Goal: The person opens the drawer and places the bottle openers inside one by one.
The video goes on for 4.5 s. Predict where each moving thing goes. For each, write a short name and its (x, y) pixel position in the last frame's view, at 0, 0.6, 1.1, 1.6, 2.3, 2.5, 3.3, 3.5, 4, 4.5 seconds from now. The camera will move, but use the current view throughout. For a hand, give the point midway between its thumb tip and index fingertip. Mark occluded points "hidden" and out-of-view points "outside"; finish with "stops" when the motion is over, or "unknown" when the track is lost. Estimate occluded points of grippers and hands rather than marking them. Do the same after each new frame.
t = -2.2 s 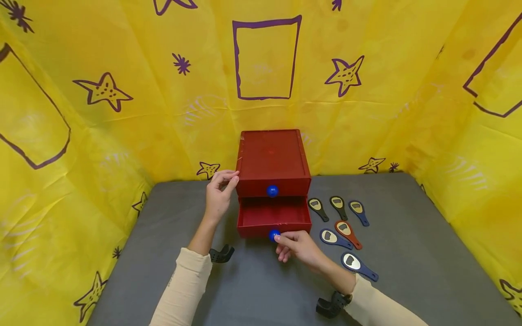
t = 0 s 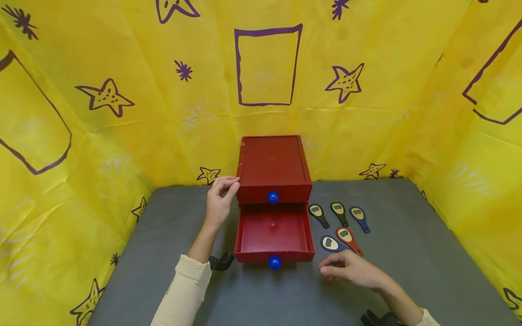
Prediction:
blue bottle opener: (360, 273) (360, 273) (359, 273) (358, 273) (355, 273) (355, 272) (355, 261) (354, 253) (348, 226) (328, 214)
right hand: (319, 274) (354, 256) (362, 280) (361, 285) (359, 282) (359, 282) (360, 270) (358, 262) (353, 234) (333, 222)

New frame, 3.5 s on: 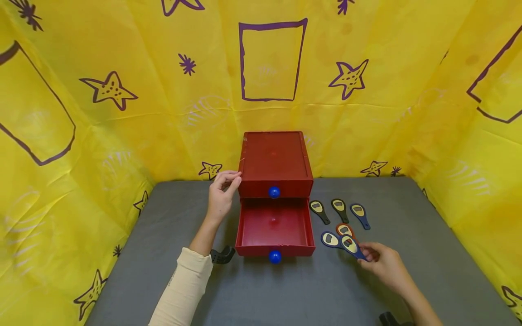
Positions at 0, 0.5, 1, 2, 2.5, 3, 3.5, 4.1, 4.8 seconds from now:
blue bottle opener: (354, 249) (348, 222) (329, 210) (284, 209) (269, 217) (263, 225) (257, 225) stops
right hand: (358, 258) (353, 230) (333, 219) (289, 217) (271, 225) (260, 230) (253, 232) (277, 223) (319, 216)

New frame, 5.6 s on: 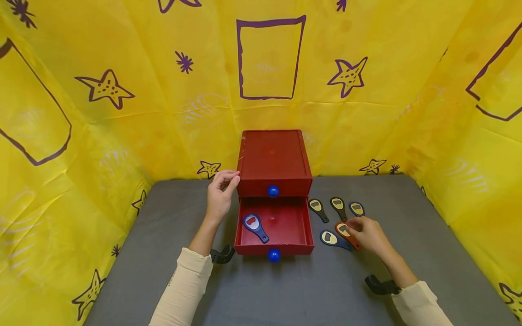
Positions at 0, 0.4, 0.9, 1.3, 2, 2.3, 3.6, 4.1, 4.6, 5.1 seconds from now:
red bottle opener: (347, 235) (348, 235) (348, 235) (348, 235) (350, 235) (351, 231) (336, 213) (321, 212) (303, 213) (286, 217)
right hand: (346, 230) (351, 239) (351, 241) (350, 241) (354, 242) (354, 240) (340, 221) (325, 218) (307, 220) (288, 223)

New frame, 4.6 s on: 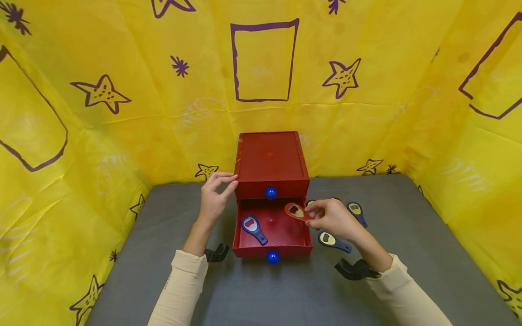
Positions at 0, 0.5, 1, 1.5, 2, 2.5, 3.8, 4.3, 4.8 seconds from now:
red bottle opener: (299, 214) (283, 218) (275, 220) (271, 226) stops
right hand: (304, 221) (285, 224) (274, 227) (266, 226) (281, 215) (309, 200) (352, 206) (358, 221) (360, 224)

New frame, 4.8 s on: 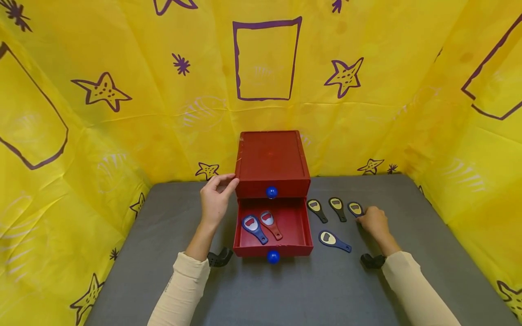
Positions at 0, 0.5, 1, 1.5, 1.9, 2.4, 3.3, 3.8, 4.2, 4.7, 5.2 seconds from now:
blue bottle opener: (358, 213) (357, 213) (357, 210) (351, 202) (341, 204) (326, 205) (295, 215) (292, 215) (291, 227) stops
right hand: (361, 224) (360, 221) (360, 216) (354, 208) (343, 209) (329, 211) (297, 220) (292, 221) stops

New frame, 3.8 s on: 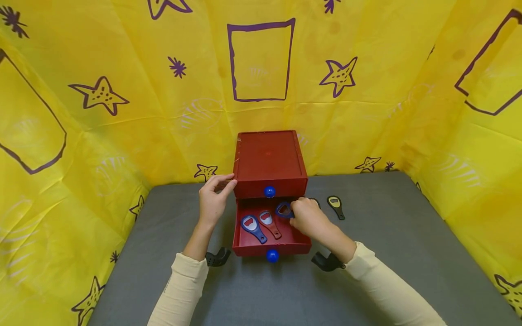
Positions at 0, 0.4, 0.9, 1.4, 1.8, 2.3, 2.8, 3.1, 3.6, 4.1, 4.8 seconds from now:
red middle drawer with blue knob: (272, 228) (272, 228) (272, 228) (272, 228) (272, 228) (272, 228) (272, 228) (272, 228) (272, 228) (272, 218) (271, 204)
blue bottle opener: (288, 213) (288, 224) (289, 224) (289, 224) (289, 224) (289, 224) (289, 224) (289, 224) (289, 224) (289, 224) hidden
right hand: (290, 219) (287, 217) (289, 217) (290, 218) (284, 226) (275, 250) (274, 277) (274, 272) (268, 267) (270, 245) (267, 215)

